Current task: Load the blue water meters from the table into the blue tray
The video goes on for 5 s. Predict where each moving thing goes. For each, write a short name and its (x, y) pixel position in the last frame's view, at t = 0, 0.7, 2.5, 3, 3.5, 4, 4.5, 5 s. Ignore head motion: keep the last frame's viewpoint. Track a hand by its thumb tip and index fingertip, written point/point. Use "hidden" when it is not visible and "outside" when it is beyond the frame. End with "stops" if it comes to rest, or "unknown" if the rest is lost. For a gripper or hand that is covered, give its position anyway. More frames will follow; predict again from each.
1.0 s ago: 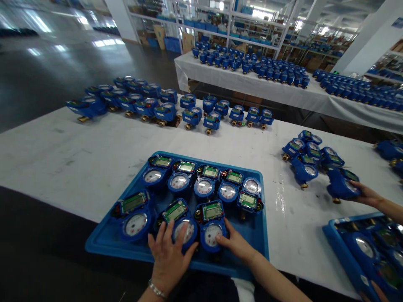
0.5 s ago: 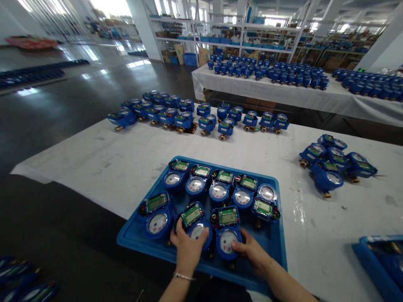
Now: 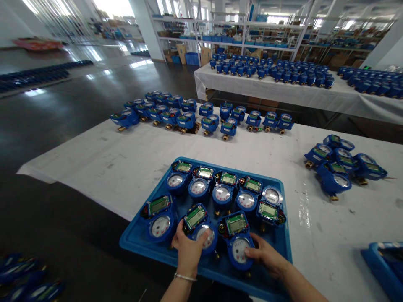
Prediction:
blue water meter: (239, 240) (242, 241) hidden hidden (232, 216) (227, 224) (230, 223) (233, 225)
blue water meter: (334, 180) (334, 180) hidden hidden (394, 211) (305, 265) (282, 251) (335, 285)

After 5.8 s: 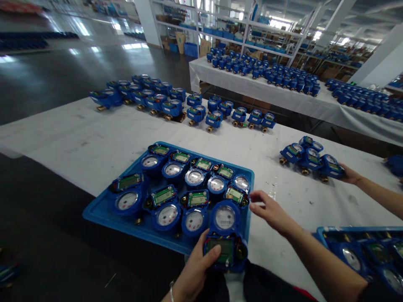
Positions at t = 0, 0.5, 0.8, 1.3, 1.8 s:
blue water meter: (225, 234) (225, 226) (224, 221) (225, 221) (229, 223)
left hand: (218, 245)/(213, 228) (226, 233)/(216, 226) (225, 225)/(219, 221) (228, 221)/(229, 220) (228, 219)/(230, 220)
right hand: (248, 207)/(247, 199) (238, 224)/(234, 218) (234, 223)/(231, 217) (235, 224)/(235, 211) (239, 229)/(236, 211)

